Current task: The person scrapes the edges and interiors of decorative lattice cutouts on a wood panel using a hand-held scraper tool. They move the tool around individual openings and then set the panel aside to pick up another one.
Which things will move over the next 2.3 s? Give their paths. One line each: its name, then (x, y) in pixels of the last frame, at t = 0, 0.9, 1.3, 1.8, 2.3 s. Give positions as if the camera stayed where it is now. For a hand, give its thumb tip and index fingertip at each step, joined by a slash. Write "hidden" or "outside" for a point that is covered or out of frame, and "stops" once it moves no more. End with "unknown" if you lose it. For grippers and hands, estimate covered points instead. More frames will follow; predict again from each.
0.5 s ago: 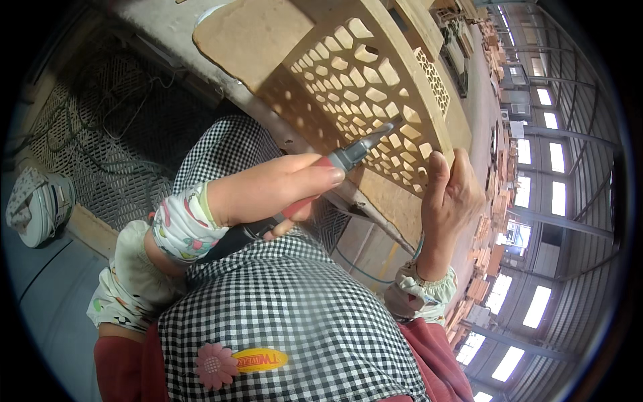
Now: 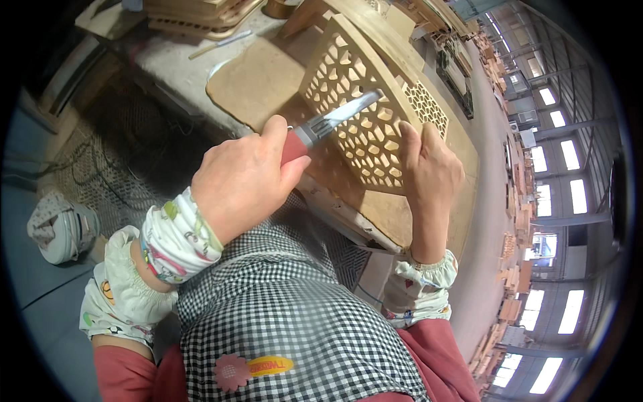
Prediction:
wooden lattice panel: (360, 106) (392, 97) (387, 93) (392, 89) (392, 90)
red and grey scraper tool: (304, 138) (350, 76) (345, 81) (360, 80) (366, 84)
left hand: (297, 164)/(272, 144) (343, 94)/(318, 71) (347, 101)/(313, 86) (356, 99)/(326, 76) (366, 101)/(340, 91)
right hand: (404, 125)/(421, 152) (403, 90)/(415, 107) (399, 92)/(411, 105) (408, 91)/(417, 105) (420, 90)/(427, 104)

